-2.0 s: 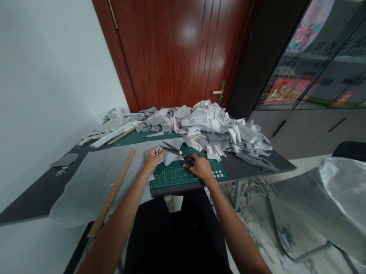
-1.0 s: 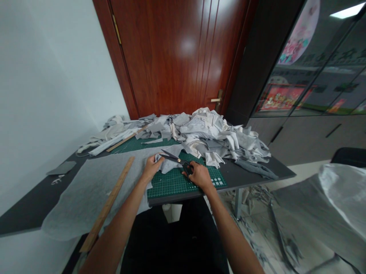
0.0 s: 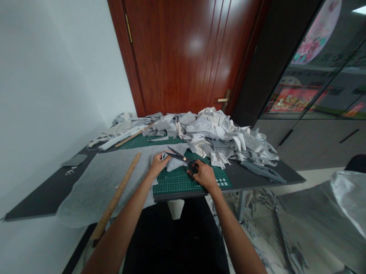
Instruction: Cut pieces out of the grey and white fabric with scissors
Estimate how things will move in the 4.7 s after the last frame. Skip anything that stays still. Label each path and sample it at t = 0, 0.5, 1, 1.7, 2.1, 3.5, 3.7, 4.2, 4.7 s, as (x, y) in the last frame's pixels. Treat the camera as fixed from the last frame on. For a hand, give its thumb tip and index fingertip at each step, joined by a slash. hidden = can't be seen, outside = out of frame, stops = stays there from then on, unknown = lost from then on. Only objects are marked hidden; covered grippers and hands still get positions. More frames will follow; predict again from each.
left hand: (173, 155)/(173, 153) (172, 155)/(172, 155) (172, 155)/(171, 156) (173, 155)/(171, 159) (173, 155)/(170, 159) (173, 155)/(170, 159) (173, 155)/(169, 160) (172, 154)/(171, 152) (172, 153)/(170, 151)

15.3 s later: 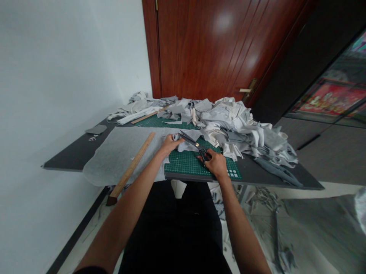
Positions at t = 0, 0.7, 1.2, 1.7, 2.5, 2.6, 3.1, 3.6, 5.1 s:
left hand: (187, 139)/(181, 141) (187, 140)/(182, 140) (187, 141)/(182, 141) (187, 139)/(184, 139) (185, 136)/(183, 135) (185, 137)/(183, 135) (184, 138)/(183, 135) (185, 137)/(183, 135) (190, 142)/(189, 138)

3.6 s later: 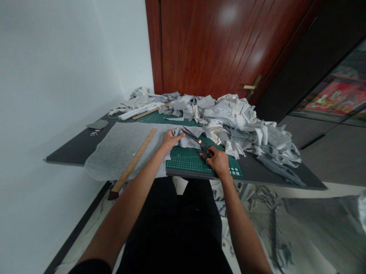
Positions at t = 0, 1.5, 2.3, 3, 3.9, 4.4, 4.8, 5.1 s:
black tailor scissors: (200, 142) (201, 138) (205, 114) (198, 116) (208, 114) (200, 115) (205, 125) (199, 129)
small light grey fabric piece: (184, 140) (188, 141) (185, 131) (179, 126) (192, 129) (188, 132) (179, 132) (178, 130)
left hand: (187, 134)/(184, 131) (192, 139)/(191, 135) (180, 128)/(180, 133) (173, 120)/(173, 122) (191, 123)/(193, 124) (191, 124)/(192, 127) (184, 122)/(184, 123) (184, 120)/(185, 121)
right hand: (201, 154)/(207, 154) (199, 151)/(205, 150) (198, 122)/(205, 126) (193, 125)/(198, 128) (195, 122)/(200, 127) (191, 125)/(197, 128) (201, 134)/(207, 131) (200, 139)/(204, 134)

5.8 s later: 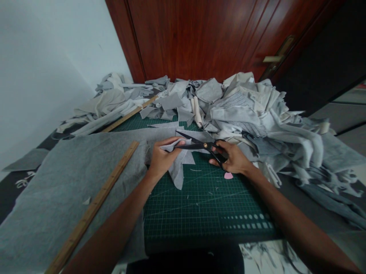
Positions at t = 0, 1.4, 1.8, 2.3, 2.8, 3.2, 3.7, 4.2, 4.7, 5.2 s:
small light grey fabric piece: (176, 162) (177, 163) (177, 163) (178, 162) (179, 160) (179, 159) (180, 159) (180, 159) (182, 161) (184, 162)
left hand: (186, 143)/(186, 141) (184, 145)/(185, 143) (185, 144)/(185, 146) (182, 144)/(183, 148) (181, 141)/(181, 143) (180, 141)/(179, 143) (180, 142)/(179, 146) (181, 142)/(180, 147) (186, 146)/(187, 146) (188, 147)/(187, 149)
right hand: (209, 163)/(216, 154) (212, 159)/(221, 155) (213, 158)/(221, 155) (214, 157)/(223, 154) (214, 157)/(223, 154) (216, 155)/(225, 154) (216, 155)/(226, 154) (217, 156)/(226, 155) (215, 161)/(225, 157) (215, 162)/(224, 157)

